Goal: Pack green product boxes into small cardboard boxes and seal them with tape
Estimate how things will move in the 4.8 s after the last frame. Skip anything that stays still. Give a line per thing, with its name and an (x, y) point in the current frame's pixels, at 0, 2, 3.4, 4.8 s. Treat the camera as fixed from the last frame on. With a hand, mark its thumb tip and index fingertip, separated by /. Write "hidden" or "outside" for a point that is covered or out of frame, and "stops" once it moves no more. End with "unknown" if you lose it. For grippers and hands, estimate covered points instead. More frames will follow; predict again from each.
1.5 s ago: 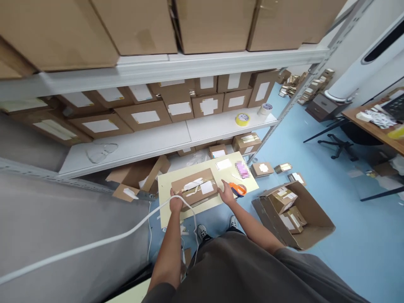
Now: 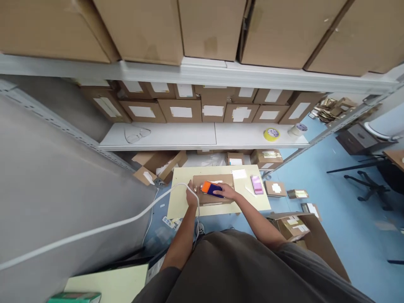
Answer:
orange and blue tape dispenser: (211, 189) (214, 186) (177, 185) (215, 182)
left hand: (198, 185)/(191, 180) (200, 183)/(197, 185) unknown
right hand: (212, 192)/(214, 190) (214, 188)/(220, 186) (177, 185)/(185, 182) (217, 183)/(223, 184)

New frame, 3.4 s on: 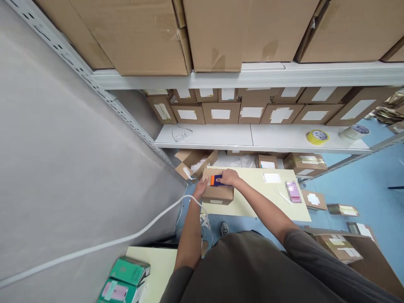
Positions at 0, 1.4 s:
orange and blue tape dispenser: (216, 180) (251, 181)
right hand: (216, 180)/(221, 178) (254, 182)/(259, 184)

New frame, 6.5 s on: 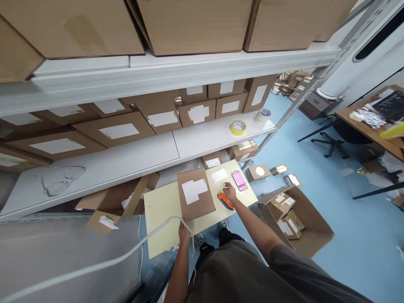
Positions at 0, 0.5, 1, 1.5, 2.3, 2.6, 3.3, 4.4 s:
white adhesive label: (219, 175) (216, 175) (218, 174) (221, 176) (206, 188) (204, 188) (206, 176) (227, 191)
right hand: (222, 189)/(223, 183) (216, 178)/(222, 172) (223, 175)/(224, 173) (225, 185)/(222, 177) (216, 180)/(218, 179) (219, 176)/(221, 176) (221, 186)/(220, 188) (229, 190)/(228, 193)

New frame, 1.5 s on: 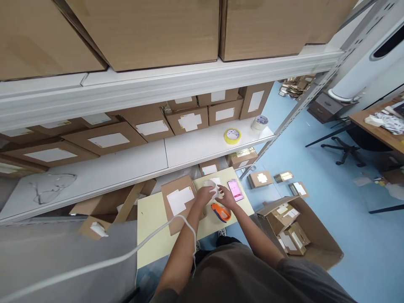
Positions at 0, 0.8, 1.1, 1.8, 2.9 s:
white adhesive label: (213, 188) (193, 203) (190, 202) (193, 189) (211, 211)
white label sheet: hidden (209, 193) (211, 188) (214, 187) (214, 187)
left hand: (215, 193)/(216, 191) (197, 197)/(194, 199) (194, 197)/(190, 198) (191, 189)/(189, 190) (210, 208)/(211, 207)
right hand: (217, 197)/(215, 189) (205, 194)/(208, 192) (209, 189)/(212, 188) (208, 202)/(207, 204) (212, 209)/(213, 211)

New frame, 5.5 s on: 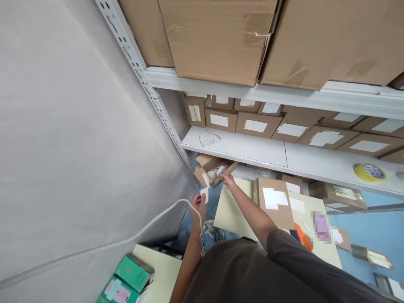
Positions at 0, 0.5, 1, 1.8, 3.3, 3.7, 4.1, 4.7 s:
white adhesive label: (205, 195) (255, 190) (283, 208) (285, 211) (281, 209) (280, 209) stops
left hand: (203, 193)/(204, 195) (260, 202)/(252, 188) (283, 201)/(274, 202) (287, 205)/(283, 209) (281, 204)/(278, 205) (281, 204)/(276, 204) (278, 203)/(268, 200) (283, 212)/(282, 202)
right hand: (219, 170)/(222, 173) (262, 197)/(262, 203) (295, 216)/(292, 221) (290, 216)/(295, 225) unknown

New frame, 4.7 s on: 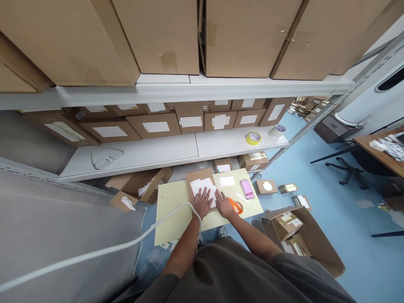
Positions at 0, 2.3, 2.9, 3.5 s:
small cardboard box: (203, 190) (281, 201) (365, 255) (339, 235)
right hand: (214, 202)/(212, 194) (287, 220)/(289, 214) (381, 281)/(385, 286) (365, 240)/(364, 235)

